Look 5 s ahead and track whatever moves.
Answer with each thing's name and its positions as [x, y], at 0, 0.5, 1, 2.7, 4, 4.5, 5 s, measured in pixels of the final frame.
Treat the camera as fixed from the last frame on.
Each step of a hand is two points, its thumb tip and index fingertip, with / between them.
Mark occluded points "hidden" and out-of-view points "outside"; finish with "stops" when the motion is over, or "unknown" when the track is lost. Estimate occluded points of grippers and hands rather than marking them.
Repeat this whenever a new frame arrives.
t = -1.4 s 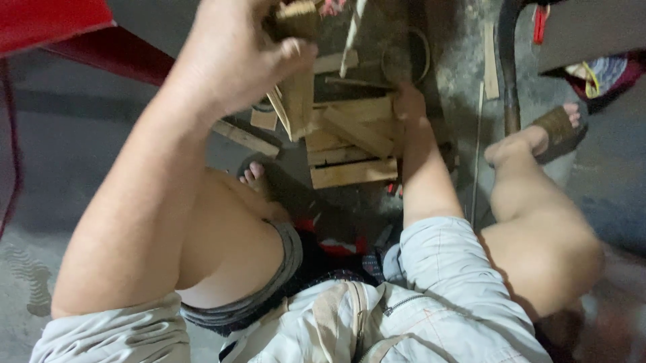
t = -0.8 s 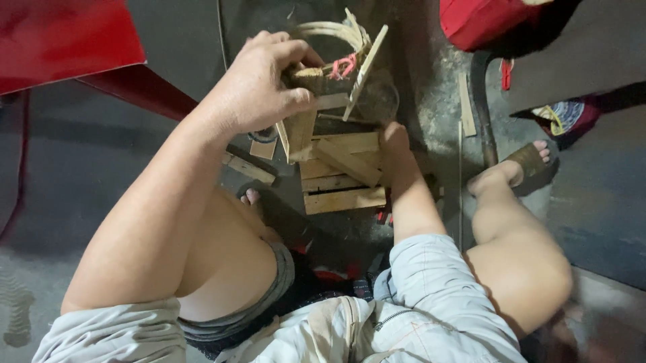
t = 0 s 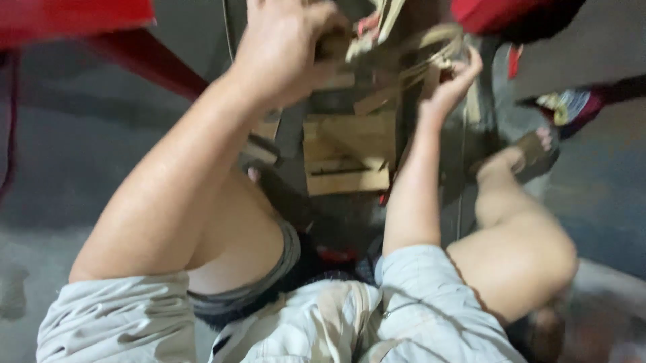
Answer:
wooden frame with bamboo hoops and pink tie: [378, 45] hidden hidden hidden [352, 144] [356, 152] [356, 153]
small slatted wooden pallet: [348, 154] [348, 154] [348, 154] [348, 154] [348, 154] [348, 154] [355, 168]
right hand: [448, 68]/[464, 56] [367, 125]/[364, 109] [354, 112]/[362, 108] unknown

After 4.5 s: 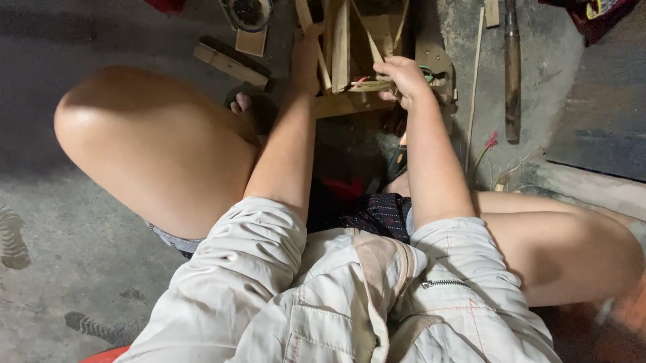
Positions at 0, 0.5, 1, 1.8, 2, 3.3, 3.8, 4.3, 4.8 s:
wooden frame with bamboo hoops and pink tie: [355, 52] [355, 56] [351, 59] [340, 55] [343, 56] [337, 53] [339, 51] [347, 51] [340, 52]
left hand: [323, 26]/[328, 41] [321, 27]/[320, 34] [318, 29]/[320, 36] [306, 26]/[311, 26] [307, 28]/[319, 33] [300, 33]/[305, 46] [301, 33]/[303, 48] [326, 26]/[316, 45] [320, 26]/[312, 38]
right hand: [375, 66]/[382, 60] [357, 110]/[370, 96] [363, 96]/[371, 106] [378, 55]/[385, 61] [385, 48]/[387, 43] [357, 102]/[368, 82] [355, 103]/[373, 68] [355, 99]/[359, 98] [339, 98]/[366, 65]

